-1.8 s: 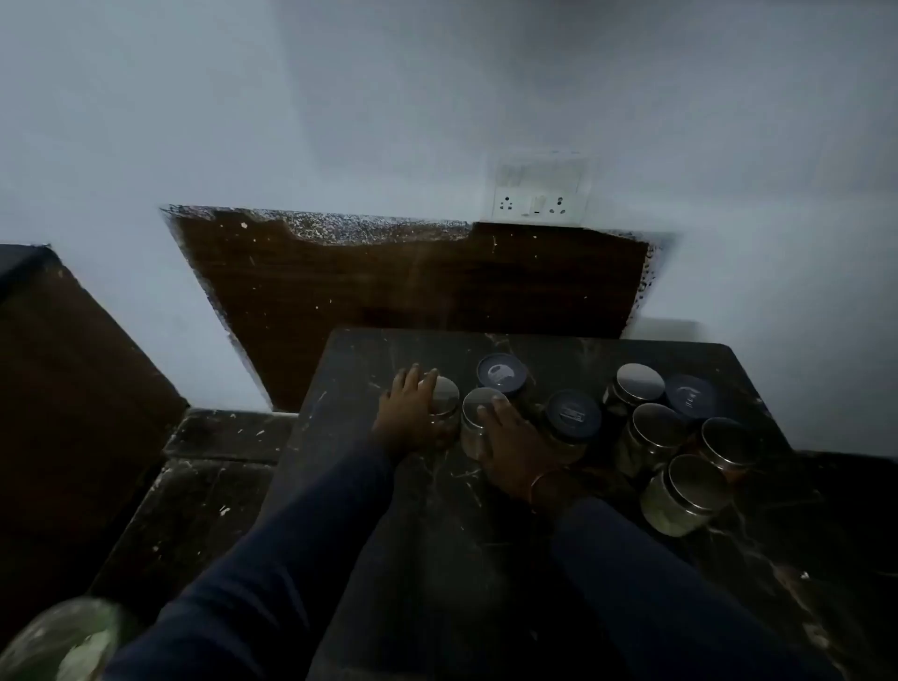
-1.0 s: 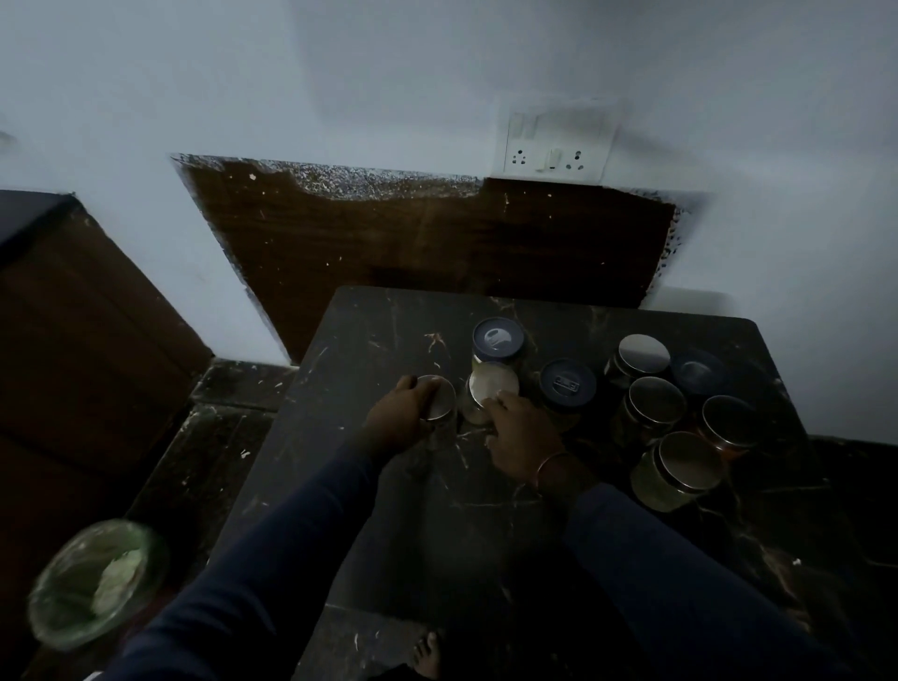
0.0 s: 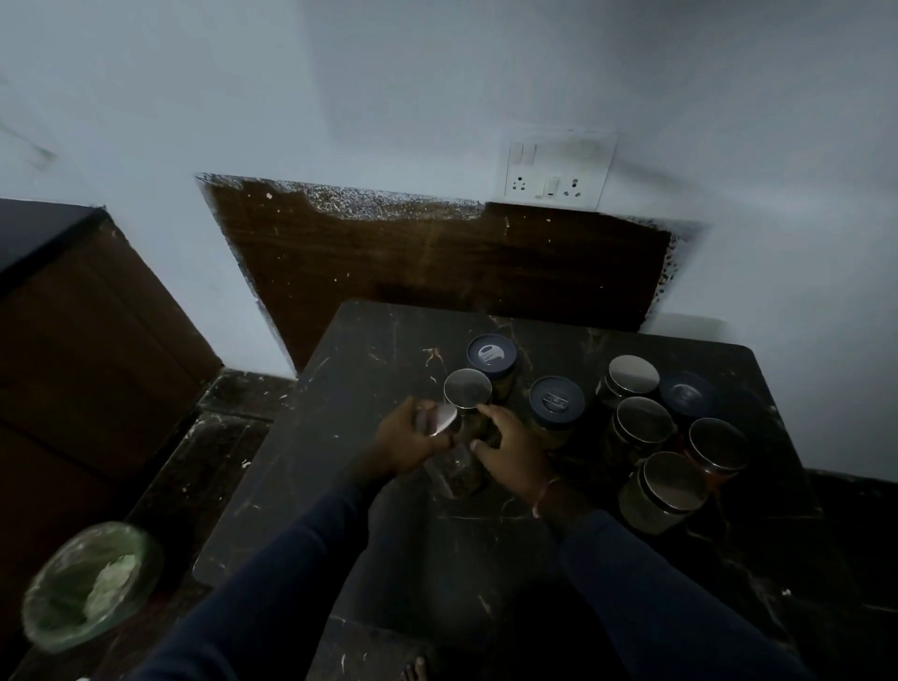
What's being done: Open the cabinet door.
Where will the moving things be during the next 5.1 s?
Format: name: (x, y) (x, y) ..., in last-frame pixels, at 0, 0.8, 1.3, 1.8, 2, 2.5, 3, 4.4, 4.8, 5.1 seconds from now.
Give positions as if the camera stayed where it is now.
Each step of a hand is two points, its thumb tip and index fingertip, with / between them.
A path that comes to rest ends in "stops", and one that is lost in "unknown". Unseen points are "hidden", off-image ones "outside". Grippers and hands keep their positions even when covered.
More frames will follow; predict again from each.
steel-lidded glass jar of cloves: (452, 449) (473, 451) hidden hidden hidden hidden hidden hidden hidden hidden
left hand: (453, 438)/(432, 410) (486, 459)/(466, 406) outside outside outside unknown
right hand: (476, 442)/(480, 402) (495, 458)/(485, 445) outside outside outside unknown

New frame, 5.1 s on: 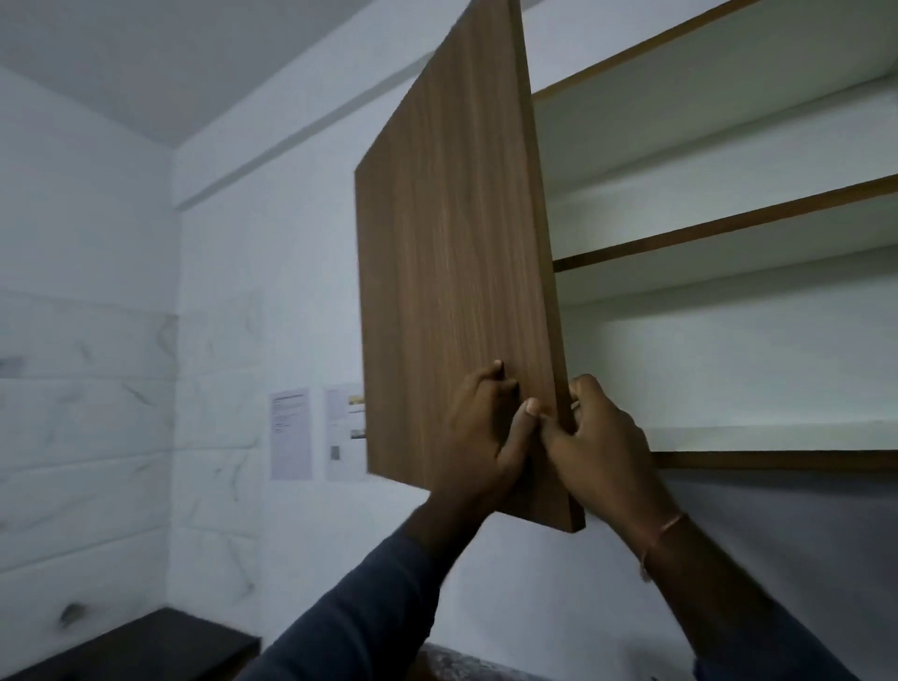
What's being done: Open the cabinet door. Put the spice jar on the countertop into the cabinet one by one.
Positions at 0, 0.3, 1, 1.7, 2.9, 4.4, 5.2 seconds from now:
wooden cabinet door (left-hinged): (449, 281) (361, 280) (247, 301) (242, 298) hidden hidden (293, 384)
steel-lidded glass jar of cloves: hidden hidden hidden hidden outside outside (521, 519)
left hand: (535, 399)/(523, 380) (385, 366)/(360, 321) (45, 413)/(44, 414) (129, 556)/(147, 479) outside outside (501, 522)/(506, 496)
right hand: (531, 406)/(553, 395) (362, 440)/(359, 412) (38, 482)/(115, 396) (215, 510)/(240, 471) outside outside (531, 496)/(550, 467)

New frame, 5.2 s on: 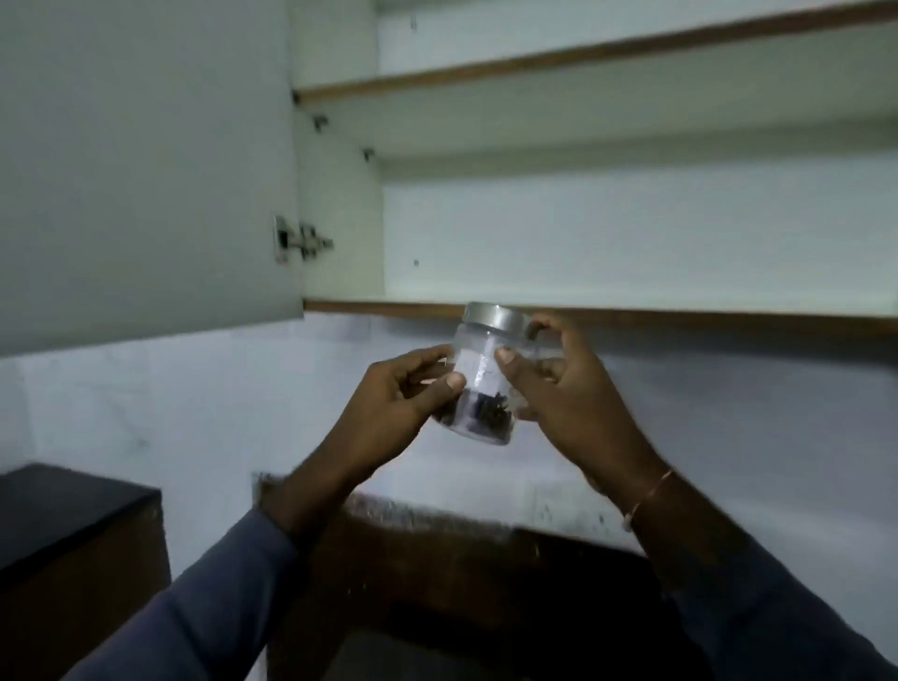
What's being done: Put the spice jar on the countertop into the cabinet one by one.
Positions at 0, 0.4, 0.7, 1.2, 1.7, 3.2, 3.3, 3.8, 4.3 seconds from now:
steel-lidded glass jar of cloves: (485, 374) (470, 248) (445, 264) (412, 269) (395, 268) (384, 264) (381, 258) (364, 275) (364, 275)
left hand: (457, 377)/(464, 349) (455, 261)/(436, 203) (383, 285)/(405, 275) (382, 281)/(383, 296) (392, 302)/(389, 302) (393, 287)/(388, 293) (388, 279)/(386, 286) (424, 312)/(418, 331) outside
right hand: (502, 347)/(522, 317) (468, 225)/(481, 192) (442, 246)/(456, 225) (409, 257)/(422, 238) (398, 259)/(410, 245) (379, 261)/(406, 227) (380, 254)/(404, 230) (430, 317)/(442, 343) outside

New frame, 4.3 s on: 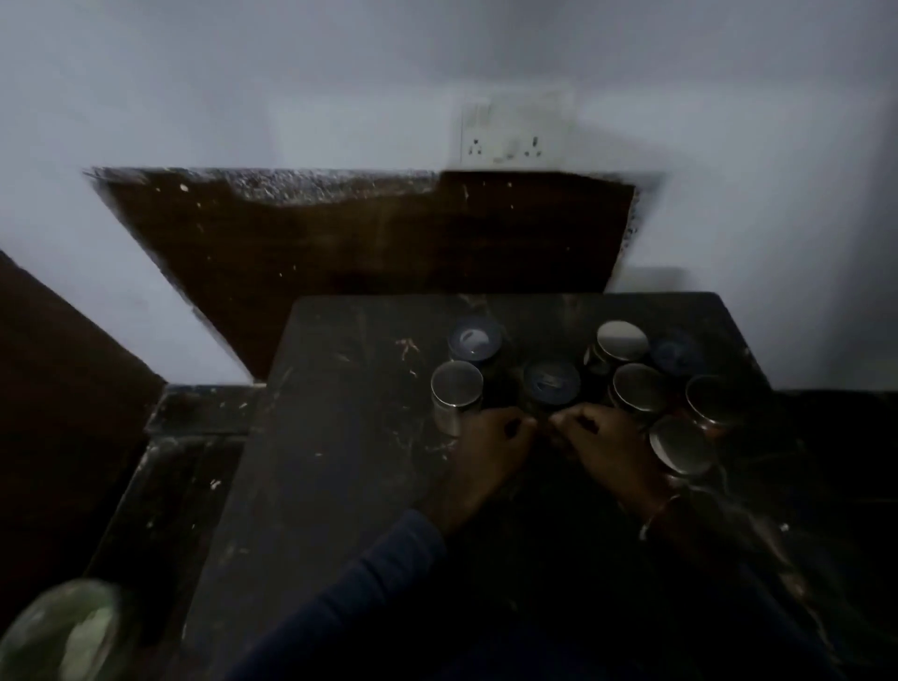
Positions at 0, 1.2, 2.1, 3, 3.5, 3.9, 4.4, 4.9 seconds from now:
steel-lidded glass jar of green fennel: (678, 454) (678, 450) (594, 433) (557, 427) (480, 311) outside outside outside
left hand: (534, 419)/(533, 434) (606, 461)/(604, 448) (588, 433)/(578, 432) (517, 423)/(536, 421) (444, 324)/(447, 298) outside outside outside
right hand: (553, 418)/(548, 424) (635, 463)/(674, 420) (612, 396)/(575, 401) (594, 388)/(541, 391) (495, 276)/(482, 270) unknown

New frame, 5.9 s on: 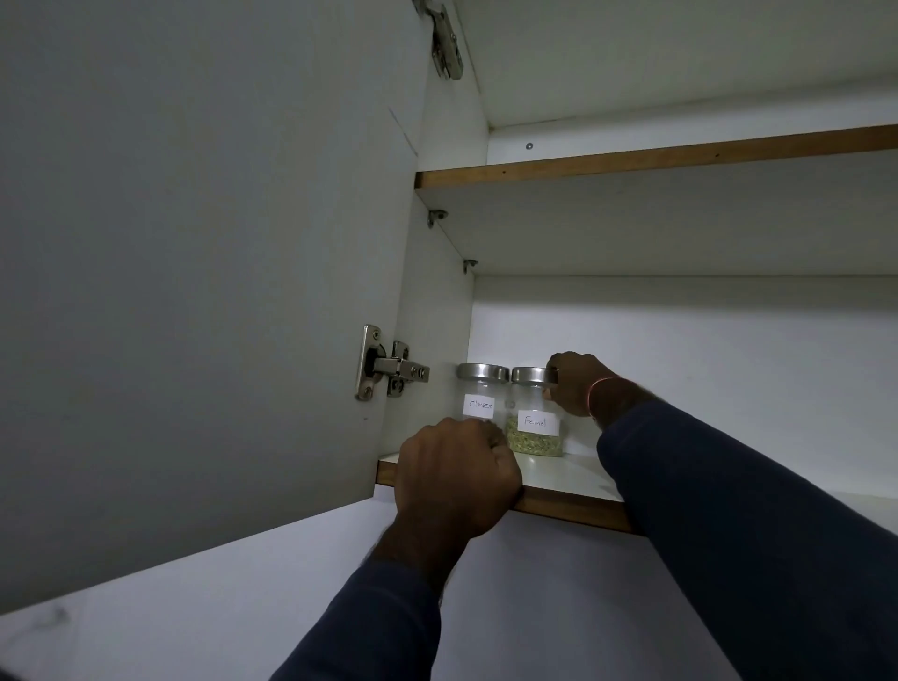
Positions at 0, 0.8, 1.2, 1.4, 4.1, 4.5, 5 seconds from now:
left hand: (498, 439)/(503, 438) (540, 467)/(539, 483) unknown
right hand: (544, 389)/(551, 375) (608, 491)/(606, 492) unknown

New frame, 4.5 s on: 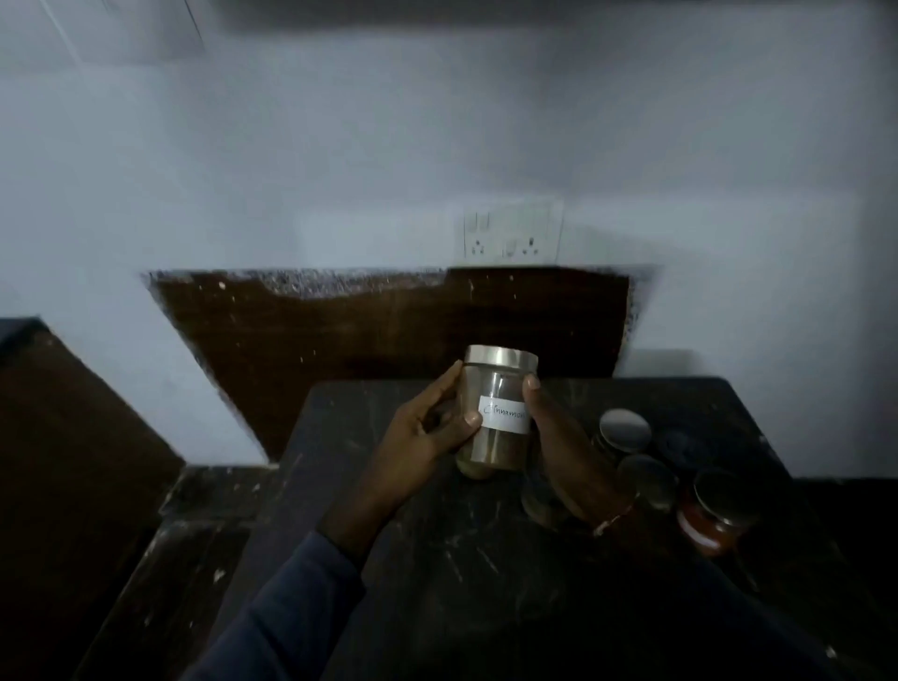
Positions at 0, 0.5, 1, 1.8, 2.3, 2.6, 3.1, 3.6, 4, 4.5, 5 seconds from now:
steel-lidded glass jar of cinnamon: (497, 409) outside outside outside outside outside hidden hidden hidden hidden hidden
steel-lidded glass jar of brownish spice: (644, 489) (644, 489) (644, 489) (644, 489) (644, 489) (644, 489) (644, 489) (640, 490) (620, 514) (574, 525) (532, 467)
left hand: (478, 416)/(460, 357) outside outside outside outside outside (590, 568)/(602, 561) (594, 553)/(606, 547) (570, 551)/(582, 550) (591, 570)/(561, 503) (530, 482)/(524, 447)
right hand: (524, 379)/(502, 377) outside outside outside outside outside (594, 568)/(582, 574) (633, 493)/(647, 449) (598, 533)/(622, 478) (579, 507)/(590, 474) (561, 442)/(540, 418)

